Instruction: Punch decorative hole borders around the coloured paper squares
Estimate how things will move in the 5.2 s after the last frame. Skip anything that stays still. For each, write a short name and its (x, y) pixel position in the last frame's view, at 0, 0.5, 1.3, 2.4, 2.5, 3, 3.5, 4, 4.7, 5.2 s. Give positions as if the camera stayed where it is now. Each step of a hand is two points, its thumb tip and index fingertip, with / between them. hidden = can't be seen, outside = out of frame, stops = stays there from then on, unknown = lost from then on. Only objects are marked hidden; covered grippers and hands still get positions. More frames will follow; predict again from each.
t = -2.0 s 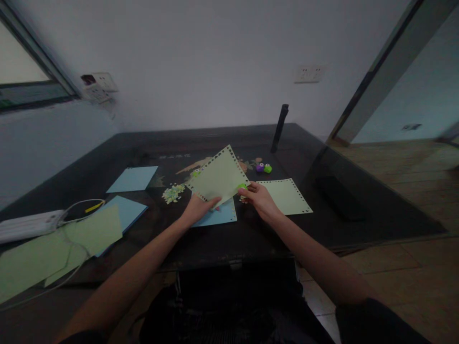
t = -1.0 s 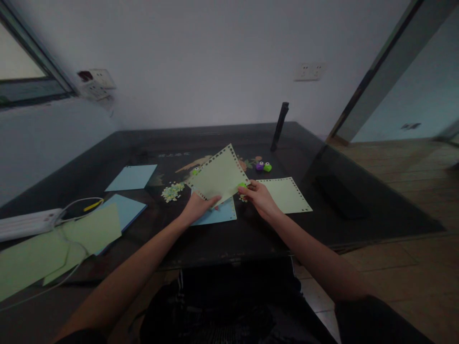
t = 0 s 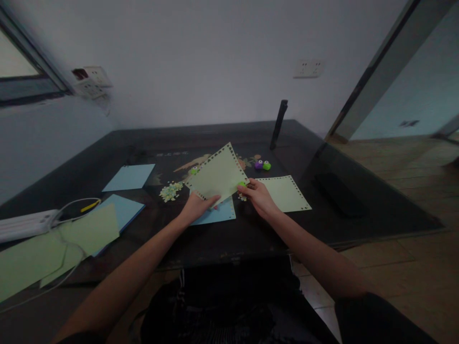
green paper square with punched border: (219, 175) (220, 174) (226, 169) (220, 166) (221, 167) (221, 167) (217, 167) (222, 169) (226, 172) (232, 175)
green craft punch: (242, 185) (244, 184) (247, 182) (252, 188) (252, 191) (251, 186) (255, 177) (258, 169) (262, 164) (262, 165)
right hand: (237, 187)/(241, 185) (239, 187)/(244, 185) (242, 183)/(245, 183) (249, 191)/(243, 183) (249, 194)/(243, 185) (249, 190)/(245, 186) (253, 183)/(250, 174) (256, 173)/(255, 167) (259, 168)/(259, 164) (260, 164)/(259, 159)

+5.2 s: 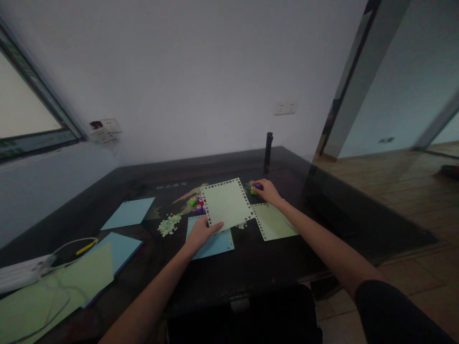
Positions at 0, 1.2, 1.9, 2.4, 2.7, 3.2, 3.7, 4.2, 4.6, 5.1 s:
green paper square with punched border: (227, 204) (274, 202) (279, 217) (278, 216) (278, 216) (278, 216) (278, 217) (278, 219) (273, 220) (273, 220)
left hand: (223, 223)/(222, 217) (258, 211)/(259, 202) (262, 227)/(266, 223) (262, 227)/(265, 225) (263, 228)/(266, 226) (263, 230)/(266, 226) (263, 231)/(267, 227) (263, 231)/(266, 226) (264, 225)/(268, 220) (197, 220)/(198, 214)
right hand: (253, 190)/(252, 186) (290, 198)/(291, 196) (292, 211)/(293, 207) (291, 212)/(294, 211) (291, 212)/(294, 212) (291, 212)/(294, 211) (290, 212)/(293, 211) (292, 212)/(292, 205) (292, 207)/(293, 205) (230, 214)/(227, 209)

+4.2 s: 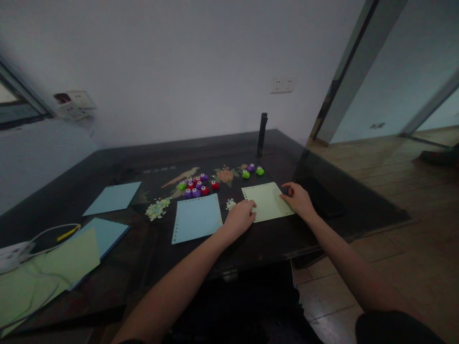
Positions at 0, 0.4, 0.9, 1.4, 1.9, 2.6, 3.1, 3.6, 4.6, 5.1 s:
blue paper square with punched border: (197, 218) (197, 218) (197, 218) (197, 218) (197, 218) (198, 196) (194, 185) (196, 184) (242, 164) (244, 161)
red craft punch: (215, 185) (215, 185) (215, 185) (215, 185) (215, 185) hidden hidden hidden (216, 184) (224, 189)
left hand: (253, 213)/(257, 208) (254, 207)/(258, 203) (187, 204)/(187, 198) (192, 210)/(187, 198) (190, 210)/(187, 199) (187, 196)/(189, 194) (187, 194)/(188, 196) (188, 194)/(190, 198) (219, 189)/(214, 185) (230, 192)/(226, 187)
right hand: (282, 195)/(282, 188) (283, 190)/(284, 188) (220, 197)/(217, 192) (210, 208)/(208, 194) (212, 203)/(209, 196) (219, 180)/(223, 177) (214, 184)/(217, 188) (212, 188)/(217, 194) (245, 181)/(246, 178) (244, 177)/(246, 176)

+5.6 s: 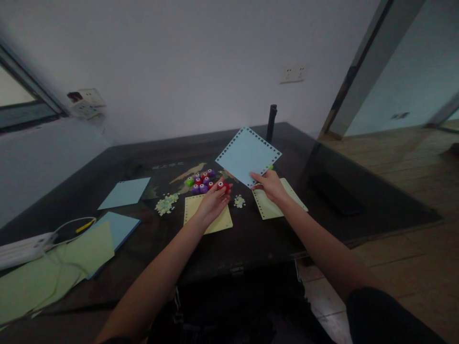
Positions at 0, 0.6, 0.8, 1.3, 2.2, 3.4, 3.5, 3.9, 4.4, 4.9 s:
blue paper square with punched border: (248, 157) (243, 159) (243, 158) (243, 158) (243, 158) (238, 161) stops
red craft punch: (223, 187) (234, 192) stops
left hand: (227, 188)/(225, 178) (239, 194)/(236, 185) (241, 196)/(237, 189) (241, 195)/(238, 189) (240, 194)/(237, 188) (240, 192)/(240, 193) stops
right hand: (249, 174)/(251, 173) (245, 181)/(247, 177) (243, 181)/(245, 178) (242, 182)/(243, 179) (241, 183)/(243, 180) (239, 186)/(243, 187) stops

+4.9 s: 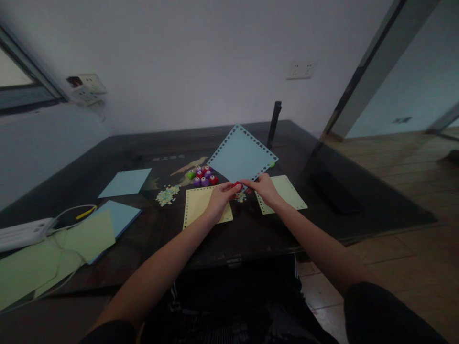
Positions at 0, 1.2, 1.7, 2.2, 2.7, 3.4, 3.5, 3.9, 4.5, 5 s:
blue paper square with punched border: (242, 156) (241, 155) (243, 155) (242, 156) (243, 155) (246, 170) (246, 171) (245, 168) (247, 166) (249, 168)

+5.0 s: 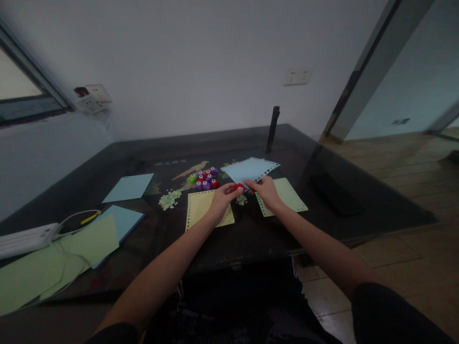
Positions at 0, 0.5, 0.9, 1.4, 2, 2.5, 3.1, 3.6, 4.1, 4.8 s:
blue paper square with punched border: (250, 171) (249, 167) (249, 167) (249, 172) (250, 172) (250, 171) (251, 169) (251, 173) (264, 165) (305, 143)
red craft punch: (239, 188) (240, 188) (239, 187) (239, 188) (239, 188) (240, 189) (241, 189) (242, 191) (244, 189) (257, 170)
left hand: (243, 189)/(241, 186) (244, 191)/(242, 186) (243, 190)/(242, 185) (243, 191)/(241, 188) (242, 190)/(240, 188) (243, 190)/(239, 191) (243, 190)/(241, 188) (245, 193)/(242, 191) (245, 191)/(244, 188) (263, 175)/(260, 171)
right hand: (243, 181)/(247, 185) (243, 181)/(247, 184) (243, 182)/(247, 184) (244, 181)/(248, 184) (245, 181)/(248, 184) (244, 181)/(248, 184) (244, 180)/(248, 182) (245, 179)/(250, 183) (258, 168)/(261, 171) (291, 157)/(290, 160)

